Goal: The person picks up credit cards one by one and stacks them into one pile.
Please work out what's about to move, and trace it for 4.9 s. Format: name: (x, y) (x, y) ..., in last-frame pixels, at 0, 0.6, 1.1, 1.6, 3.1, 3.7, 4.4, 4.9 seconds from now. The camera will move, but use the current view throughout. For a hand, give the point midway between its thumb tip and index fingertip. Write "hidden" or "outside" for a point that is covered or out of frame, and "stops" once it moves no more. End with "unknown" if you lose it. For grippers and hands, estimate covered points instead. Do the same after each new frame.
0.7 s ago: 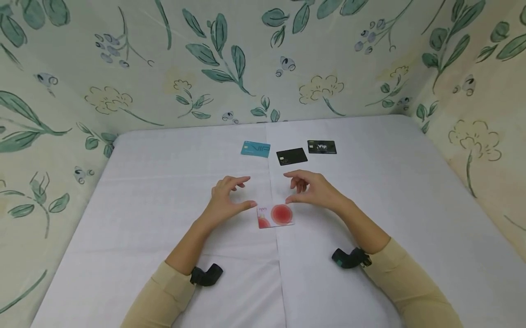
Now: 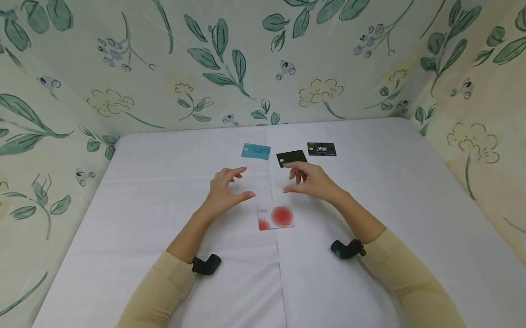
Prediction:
left hand: (254, 182) (252, 172) (252, 166) (255, 163) (251, 157) stops
right hand: (289, 180) (286, 169) (283, 161) (279, 157) (271, 155) (270, 155) stops

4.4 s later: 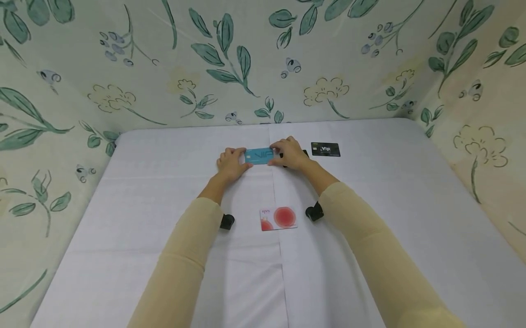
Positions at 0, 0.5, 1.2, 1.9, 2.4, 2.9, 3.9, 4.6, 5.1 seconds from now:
light blue VIP card: (260, 156) (259, 155) (260, 159) (261, 158) (264, 158) (266, 160) (272, 168) (274, 183) (279, 197)
left hand: (252, 155) (252, 155) (255, 160) (255, 161) (258, 160) (261, 162) (264, 171) (265, 187) (270, 201)
right hand: (273, 155) (270, 154) (271, 158) (274, 158) (278, 159) (281, 160) (287, 170) (291, 185) (296, 200)

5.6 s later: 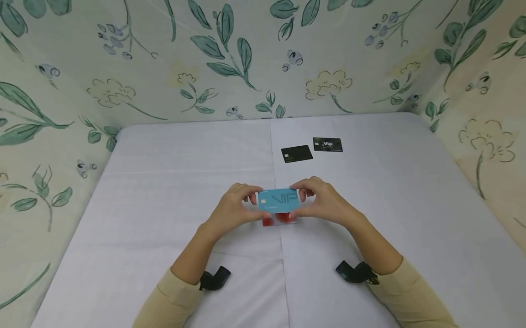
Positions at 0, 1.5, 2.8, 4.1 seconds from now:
light blue VIP card: (279, 200) (280, 213) stops
left hand: (270, 204) (272, 216) (271, 215) (267, 181)
right hand: (295, 204) (297, 216) (301, 211) (307, 181)

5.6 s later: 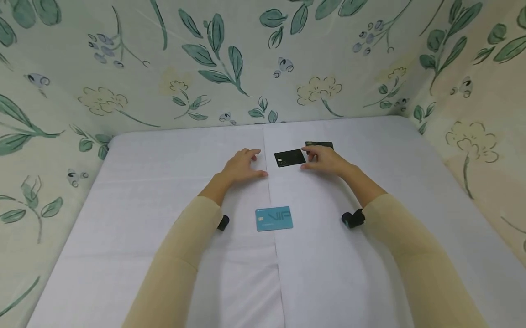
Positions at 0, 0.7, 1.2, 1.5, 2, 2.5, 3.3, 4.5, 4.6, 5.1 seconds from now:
plain black chip card: (289, 158) (290, 158) (288, 160) (288, 163) (287, 165) (287, 165) (287, 166) (280, 167) (280, 168) (280, 173)
left hand: (268, 163) (279, 158) (282, 160) (281, 162) (280, 164) (280, 164) (280, 165) (273, 169) (273, 169) (271, 174)
right hand: (306, 158) (303, 157) (301, 159) (303, 162) (304, 166) (304, 165) (302, 167) (298, 169) (298, 169) (298, 174)

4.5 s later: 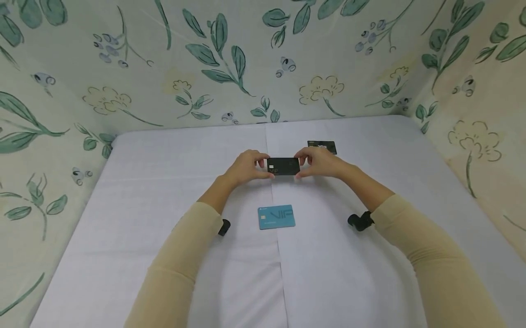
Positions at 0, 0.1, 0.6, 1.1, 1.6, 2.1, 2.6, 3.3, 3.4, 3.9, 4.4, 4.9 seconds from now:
plain black chip card: (283, 166) (282, 166) (282, 171) (284, 172) (281, 181) (280, 188) (279, 198) (277, 208) (277, 209) (277, 211) (277, 215) (276, 216)
left hand: (276, 168) (275, 168) (274, 173) (274, 176) (270, 185) (268, 194) (267, 204) (265, 214) (266, 215) (267, 216) (267, 219) (267, 221)
right hand: (300, 168) (300, 168) (300, 172) (302, 175) (300, 182) (300, 191) (300, 201) (298, 210) (297, 211) (296, 213) (295, 217) (294, 218)

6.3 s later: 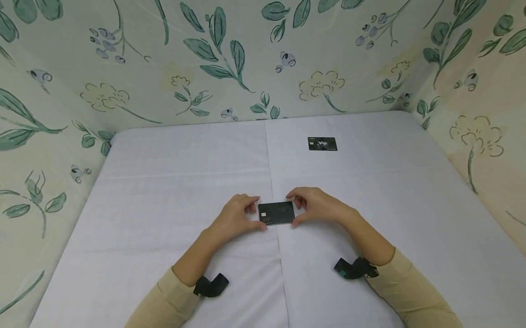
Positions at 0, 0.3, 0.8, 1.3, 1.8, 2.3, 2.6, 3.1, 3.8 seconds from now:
left hand: (267, 215) (270, 210) (282, 199) (293, 185) (306, 169) (312, 156) (313, 151) (314, 152) (318, 157)
right hand: (293, 214) (295, 207) (303, 196) (313, 182) (324, 165) (334, 154) (335, 151) (337, 149) (333, 151)

